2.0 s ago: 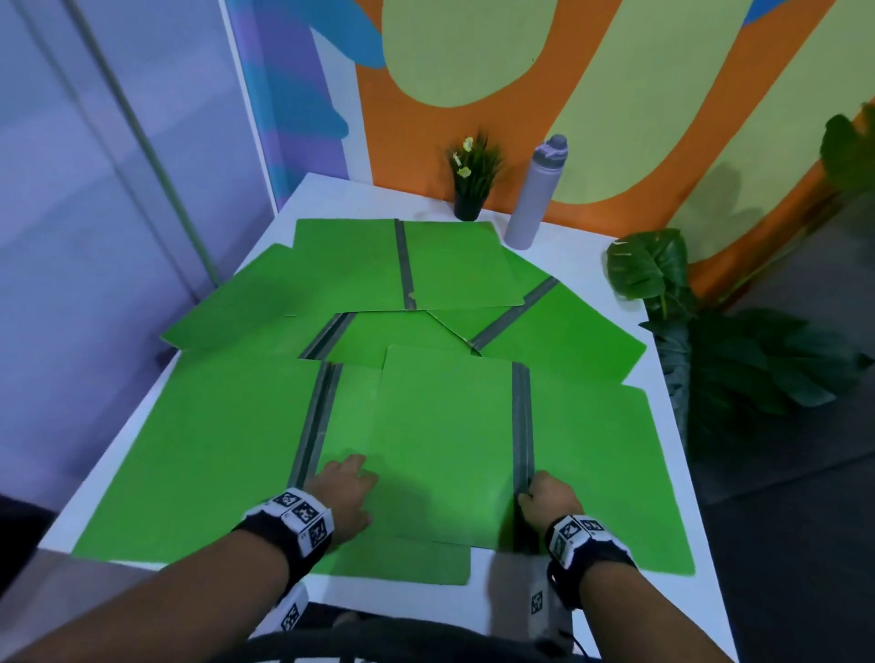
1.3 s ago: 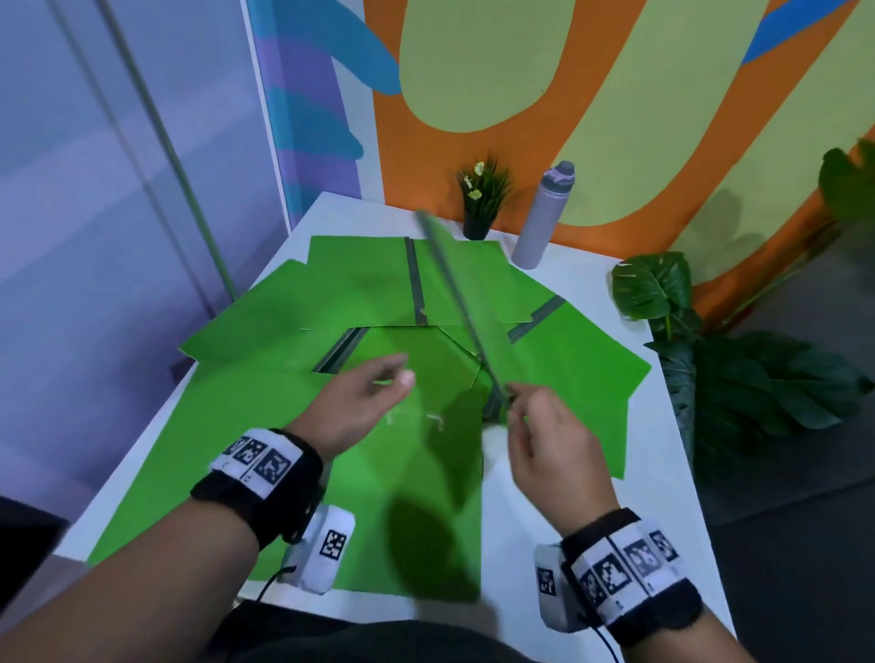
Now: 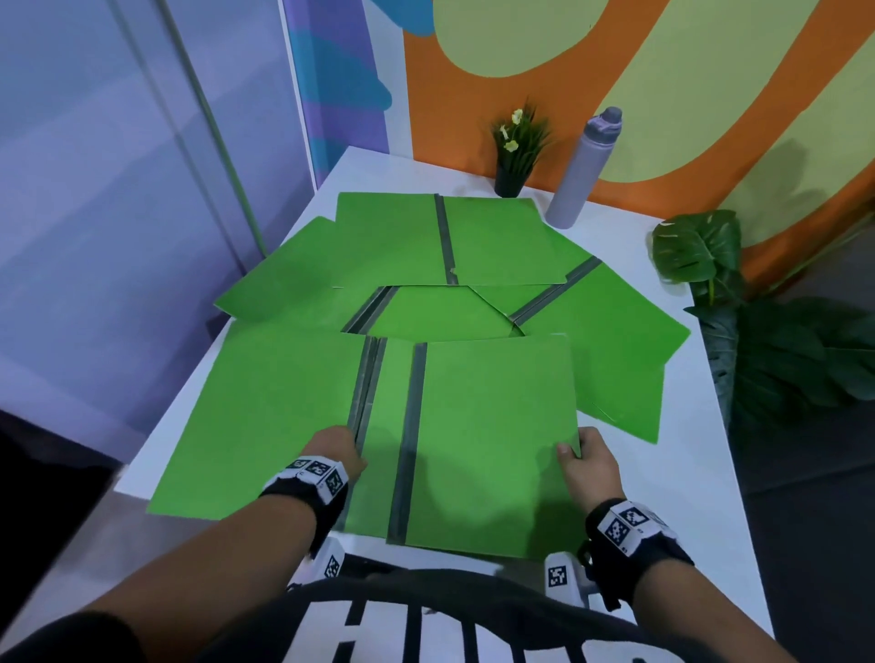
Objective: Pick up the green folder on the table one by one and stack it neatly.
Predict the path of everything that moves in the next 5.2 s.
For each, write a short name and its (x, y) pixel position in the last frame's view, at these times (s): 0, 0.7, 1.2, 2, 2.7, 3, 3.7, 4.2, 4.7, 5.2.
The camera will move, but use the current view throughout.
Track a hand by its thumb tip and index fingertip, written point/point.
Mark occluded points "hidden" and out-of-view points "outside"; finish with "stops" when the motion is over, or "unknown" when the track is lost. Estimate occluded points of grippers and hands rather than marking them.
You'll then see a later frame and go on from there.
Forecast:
green folder with grey spine: (485, 444) (505, 361) (477, 377) (391, 330) (398, 438) (396, 429) (563, 425) (557, 435) (538, 365) (480, 382)
green folder with grey spine: (349, 435) (384, 295) hidden hidden hidden hidden hidden hidden hidden hidden
green folder with grey spine: (444, 239) (444, 239) (444, 239) (444, 239) (444, 239) (444, 239) (444, 239) (480, 291) (471, 219) (365, 339)
green folder with grey spine: (555, 295) (555, 295) (555, 295) (556, 288) (581, 361) (592, 367) stops
left hand: (367, 460)/(349, 465) (334, 332)/(334, 311) (414, 381)/(392, 339) (328, 323)/(322, 332) (332, 435)/(333, 429) (327, 427)/(326, 438) (421, 384)/(404, 349) (424, 375)/(420, 338) (382, 261)/(383, 243) (328, 436)/(300, 393)
right hand: (560, 446)/(566, 440) (581, 405)/(603, 391) (554, 398)/(574, 366) (516, 363)/(524, 329) (532, 463)/(532, 426) (524, 441)/(535, 412) (654, 447)/(668, 424) (646, 460)/(656, 435) (626, 409)/(642, 384) (568, 411)/(578, 386)

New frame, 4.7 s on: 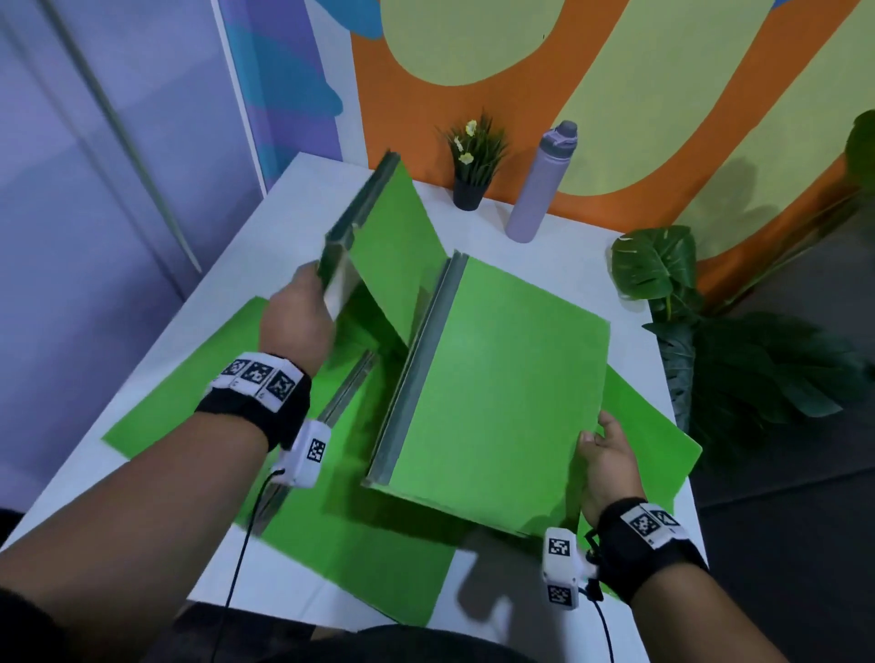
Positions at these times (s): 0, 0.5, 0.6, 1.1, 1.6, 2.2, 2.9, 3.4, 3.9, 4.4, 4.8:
green folder with grey spine: (492, 394) (432, 413) (425, 426) (390, 441) (311, 399) (333, 437) hidden hidden hidden hidden hidden
green folder with grey spine: (392, 253) (219, 420) (216, 430) (129, 507) hidden hidden hidden hidden hidden hidden hidden
green folder with grey spine: (643, 431) (643, 431) (643, 431) (643, 431) (549, 397) (563, 382) (351, 407) (371, 421) (464, 448) (475, 469) (499, 389)
green folder with grey spine: (321, 431) (321, 431) (321, 431) (321, 431) (321, 431) (321, 431) (321, 431) (321, 431) (294, 455) (304, 449) (301, 282)
left hand: (313, 288)/(317, 267) (255, 484)/(226, 434) (229, 476)/(230, 459) (239, 481)/(259, 476) (241, 428)/(228, 414) (268, 466)/(252, 452) (236, 418)/(278, 442) (286, 470)/(284, 439) (314, 452)/(314, 450) (306, 445)/(304, 444) (223, 318)/(222, 297)
right hand: (582, 441)/(599, 412) (523, 443)/(533, 414) (520, 450)/(527, 420) (484, 443)/(495, 412) (476, 464)/(492, 412) (548, 445)/(526, 385) (361, 491)/(343, 476) (443, 416)/(469, 387) (537, 448)/(554, 436) (552, 469)/(568, 459) (573, 421)/(588, 408)

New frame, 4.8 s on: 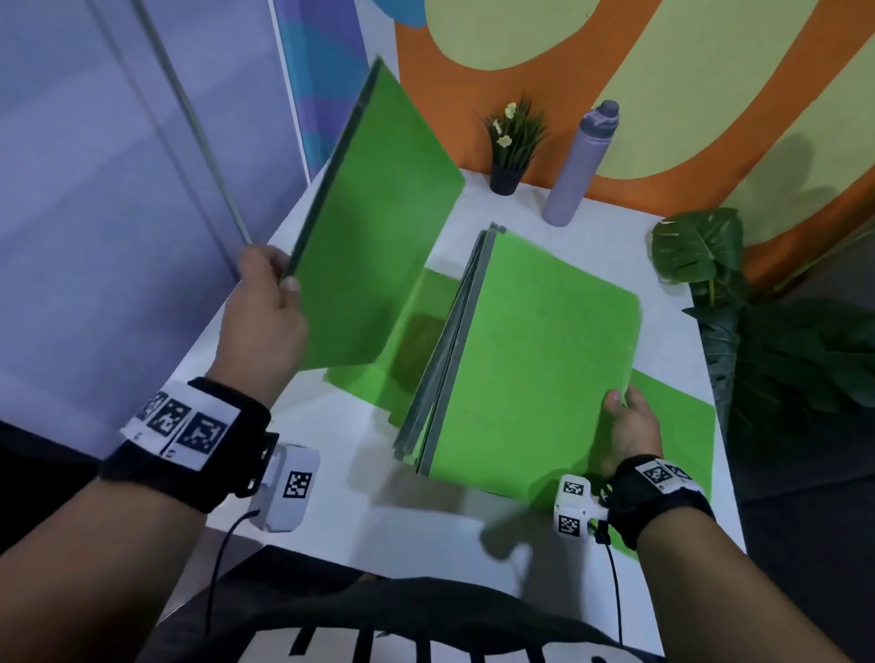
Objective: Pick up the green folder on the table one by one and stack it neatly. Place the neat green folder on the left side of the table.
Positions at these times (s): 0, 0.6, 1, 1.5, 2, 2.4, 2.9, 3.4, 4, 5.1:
green folder with grey spine: (533, 366) (448, 426) (414, 398) (403, 410) (404, 408) (404, 414) hidden hidden hidden hidden
green folder with grey spine: (663, 424) (663, 424) (566, 415) (569, 392) (538, 321) (467, 292) (414, 401) (398, 404) (350, 389) hidden
green folder with grey spine: hidden hidden hidden hidden (500, 351) (500, 351) (500, 351) (499, 349) (507, 353) (413, 382)
left hand: (287, 279)/(285, 261) (380, 433)/(359, 412) (335, 424)/(326, 402) (329, 432)/(319, 410) (328, 434)/(323, 411) (335, 434)/(330, 421) (340, 407)/(329, 425) (328, 436)/(318, 428) (280, 425)/(273, 411) (338, 386)/(337, 420)
right hand: (607, 395)/(623, 385) (531, 418)/(539, 399) (527, 486)/(552, 428) (580, 476)/(535, 420) (620, 376)/(610, 329) (553, 358)/(541, 302) (479, 437)/(451, 409) (519, 416)/(512, 402) (524, 418)/(539, 408) (415, 493)/(400, 471)

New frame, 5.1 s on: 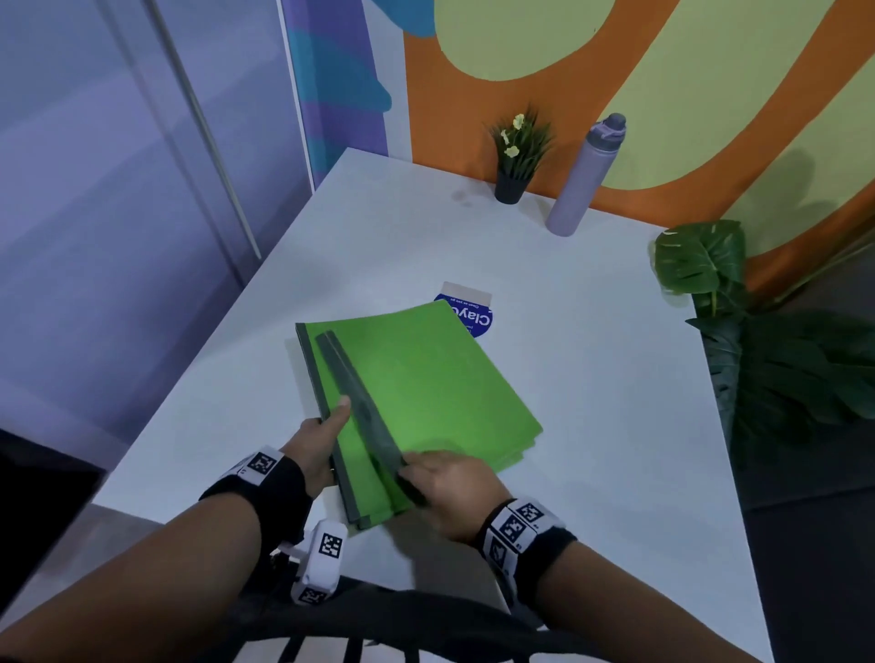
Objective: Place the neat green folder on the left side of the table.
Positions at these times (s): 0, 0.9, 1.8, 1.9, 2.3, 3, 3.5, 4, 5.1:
green folder with grey spine: (427, 394) (476, 345) (465, 386) (467, 389) (463, 379) (458, 378) (453, 333) (486, 274) (378, 260)
left hand: (347, 395)/(344, 429) (388, 367)/(375, 341) (378, 398)/(369, 314) (381, 397)/(373, 316) (387, 387)/(363, 317) (379, 396)/(374, 356) (380, 356)/(371, 336) (397, 353)/(371, 372) (353, 294)/(354, 300)
right hand: (427, 505)/(411, 482) (536, 372)/(542, 356) (534, 407)/(548, 347) (531, 407)/(538, 358) (539, 397)/(548, 347) (535, 403)/(547, 383) (538, 376)/(541, 357) (546, 343)/(552, 323) (492, 470)/(487, 426)

